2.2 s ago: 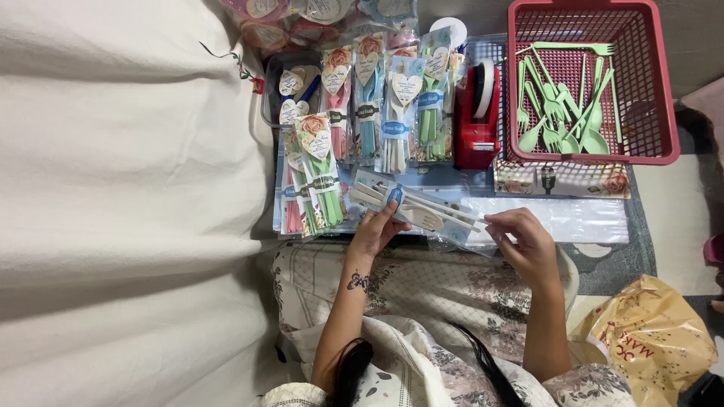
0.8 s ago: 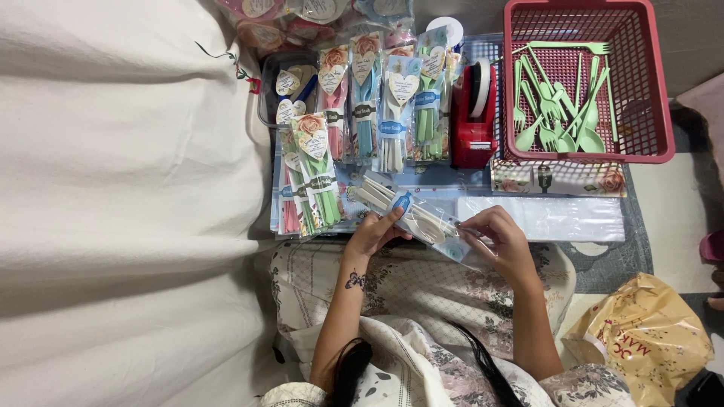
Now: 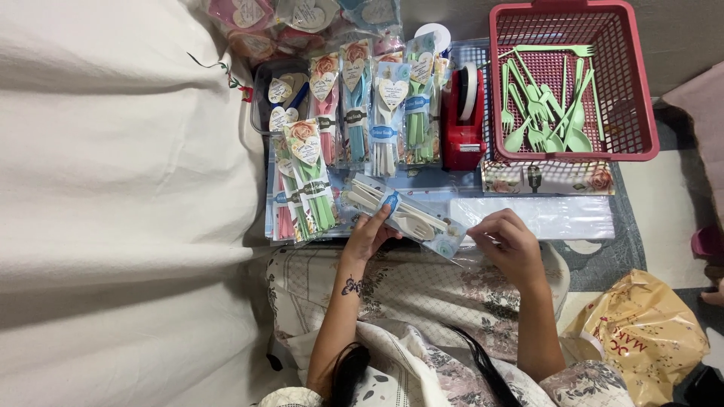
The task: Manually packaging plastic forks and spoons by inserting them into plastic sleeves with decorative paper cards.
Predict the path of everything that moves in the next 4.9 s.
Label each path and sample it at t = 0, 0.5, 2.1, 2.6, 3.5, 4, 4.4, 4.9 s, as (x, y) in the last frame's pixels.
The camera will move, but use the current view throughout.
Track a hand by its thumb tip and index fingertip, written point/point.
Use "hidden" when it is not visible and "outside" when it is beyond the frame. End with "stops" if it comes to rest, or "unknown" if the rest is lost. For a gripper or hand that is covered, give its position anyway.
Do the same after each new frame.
white cutlery pack with blue card: (405, 215) (402, 219) (278, 289) (289, 279) (365, 187) (393, 203) (396, 200) (405, 208)
heart-shaped paper tag: hidden hidden (275, 117) (266, 114) (519, 225) (530, 216) (493, 226) (468, 229)
left hand: (382, 211)/(389, 204) (381, 208)/(391, 220) (250, 287)/(266, 283) (262, 277)/(274, 271) (337, 191)/(363, 180) (377, 210)/(385, 213) (381, 213)/(371, 185) (393, 217)/(387, 194)
right hand: (472, 234)/(471, 230) (512, 230)/(512, 229) (272, 121)/(271, 109) (269, 105)/(279, 116) (521, 238)/(536, 193) (545, 228)/(546, 214) (514, 232)/(510, 221) (474, 246)/(474, 235)

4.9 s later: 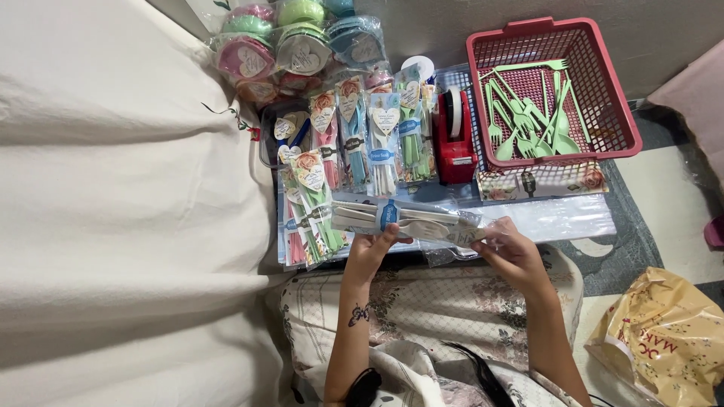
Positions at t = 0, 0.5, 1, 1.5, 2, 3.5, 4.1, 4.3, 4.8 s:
white cutlery pack with blue card: (405, 220) (407, 226) (412, 230) (409, 225) (405, 225) (409, 231) (441, 286) (418, 298) (421, 276)
heart-shaped paper tag: (466, 234) (466, 232) (463, 237) (454, 230) (449, 233) (443, 234) (460, 277) hidden hidden
left hand: (396, 231)/(389, 210) (399, 246)/(398, 232) (408, 246)/(409, 245) (404, 251)/(403, 238) (404, 236)/(405, 234) (401, 243)/(398, 221) (367, 289)/(357, 243) (424, 318)/(425, 281) (420, 295)/(418, 276)
right hand: (474, 250)/(472, 239) (477, 243)/(473, 243) (478, 243)/(475, 248) (478, 241)/(465, 230) (472, 245)/(464, 233) (476, 252)/(462, 235) (484, 286)/(476, 289) (442, 297)/(438, 297) (441, 277)/(440, 271)

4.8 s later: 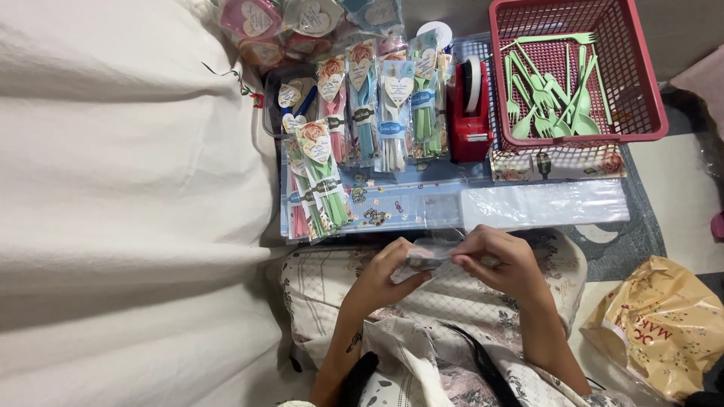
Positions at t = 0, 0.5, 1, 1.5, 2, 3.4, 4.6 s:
white cutlery pack with blue card: (430, 259) (431, 284) (423, 224) (422, 221) (419, 224) (412, 230) (414, 228)
small piece of clear tape: hidden hidden hidden hidden hidden (475, 131) (466, 178)
left hand: (427, 278)/(427, 259) (410, 304)/(414, 297) (412, 274)/(409, 276) (405, 262)/(409, 266) (406, 268)/(421, 265) (400, 274)/(415, 272) (404, 272)/(419, 271)
right hand: (450, 261)/(450, 255) (455, 297)/(455, 284) (444, 269)/(449, 271) (440, 266)/(445, 266) (457, 253)/(460, 246) (483, 133)/(481, 128) (479, 188)/(472, 179)

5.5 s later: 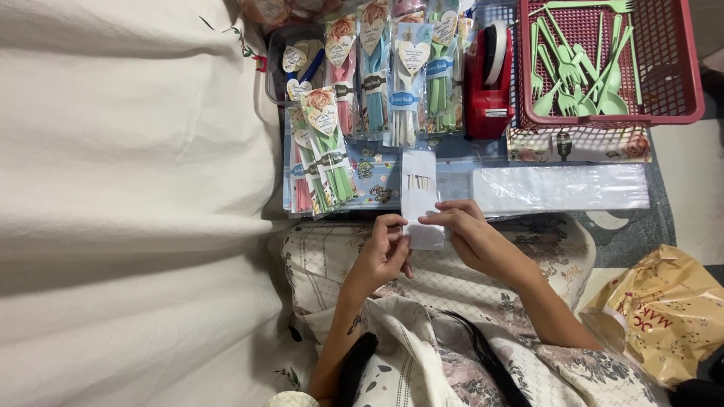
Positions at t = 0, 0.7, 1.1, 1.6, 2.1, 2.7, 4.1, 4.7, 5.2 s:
white cutlery pack with blue card: (421, 199) (419, 197) (410, 207) (376, 202) (335, 124) (333, 125) (351, 145) stops
heart-shaped paper tag: hidden hidden hidden hidden (328, 97) (328, 99) (342, 122) stops
left hand: (405, 242)/(407, 227) (401, 238)/(403, 226) (388, 244)/(388, 230) (321, 272)/(319, 227) (296, 266)/(305, 249) (291, 263)/(300, 247) stops
right hand: (454, 229)/(425, 222) (440, 222)/(414, 228) (435, 224)/(414, 212) (392, 200)/(374, 199) (345, 160)/(358, 164) (343, 166)/(345, 124) (407, 230)/(399, 200) (471, 225)/(468, 204) (472, 214)/(475, 213)

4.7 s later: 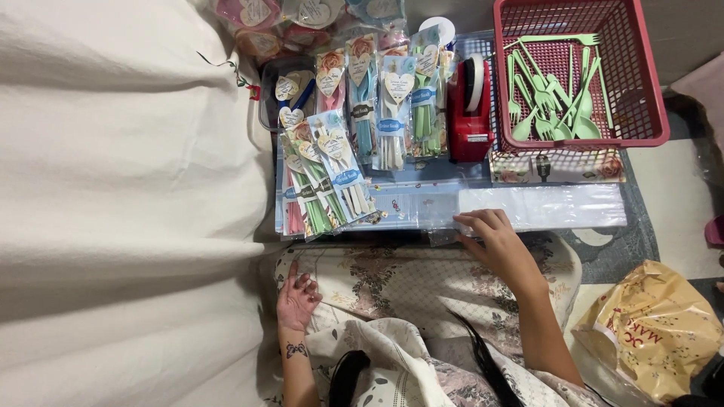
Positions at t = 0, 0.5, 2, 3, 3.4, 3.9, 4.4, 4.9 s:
clear plastic sleeve: (486, 224) (474, 225) (452, 272) (399, 261) (366, 257) (370, 252) (358, 229) (371, 236)
rose-patterned paper card: (557, 166) (557, 166) (557, 166) (557, 166) (557, 166) (566, 166) (564, 212) (552, 229)
left hand: (287, 281)/(295, 264) (287, 283)/(294, 264) (429, 307)/(440, 296) (451, 263)/(449, 264) (433, 271)/(423, 275) (434, 271)/(426, 276) (419, 243)/(413, 249) (428, 245)/(426, 249)
right hand: (459, 240)/(456, 221) (461, 230)/(463, 229) (476, 271)/(469, 266) (471, 264)/(471, 257) (557, 193)/(559, 164) (566, 175)/(567, 157) (571, 225)/(582, 226) (551, 255)/(558, 254)

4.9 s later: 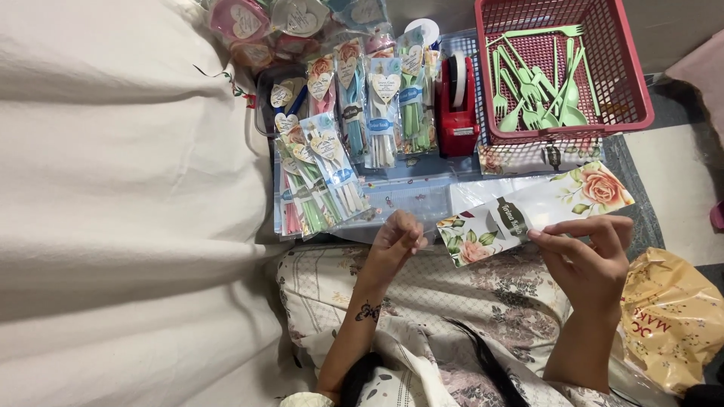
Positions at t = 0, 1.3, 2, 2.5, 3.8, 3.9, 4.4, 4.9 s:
clear plastic sleeve: (356, 226) (370, 234) (369, 224) (366, 199) (378, 212) (382, 216) (396, 224) (398, 227)
rose-patterned paper card: (534, 213) (473, 221) (440, 238) (403, 233) (398, 226) stops
left hand: (412, 233)/(411, 237) (432, 243)/(427, 242) (438, 244)/(419, 262) (398, 227)/(401, 199) (413, 235)/(428, 204) (398, 223)/(410, 195) (415, 227)/(436, 210) (401, 226)/(412, 204)
right hand: (530, 236)/(536, 234) (485, 241)/(475, 244) (472, 261)/(470, 221) (452, 286)/(438, 259) (451, 260)/(441, 243) (450, 261)/(441, 246) (452, 260)/(447, 252) (456, 255)/(461, 255)

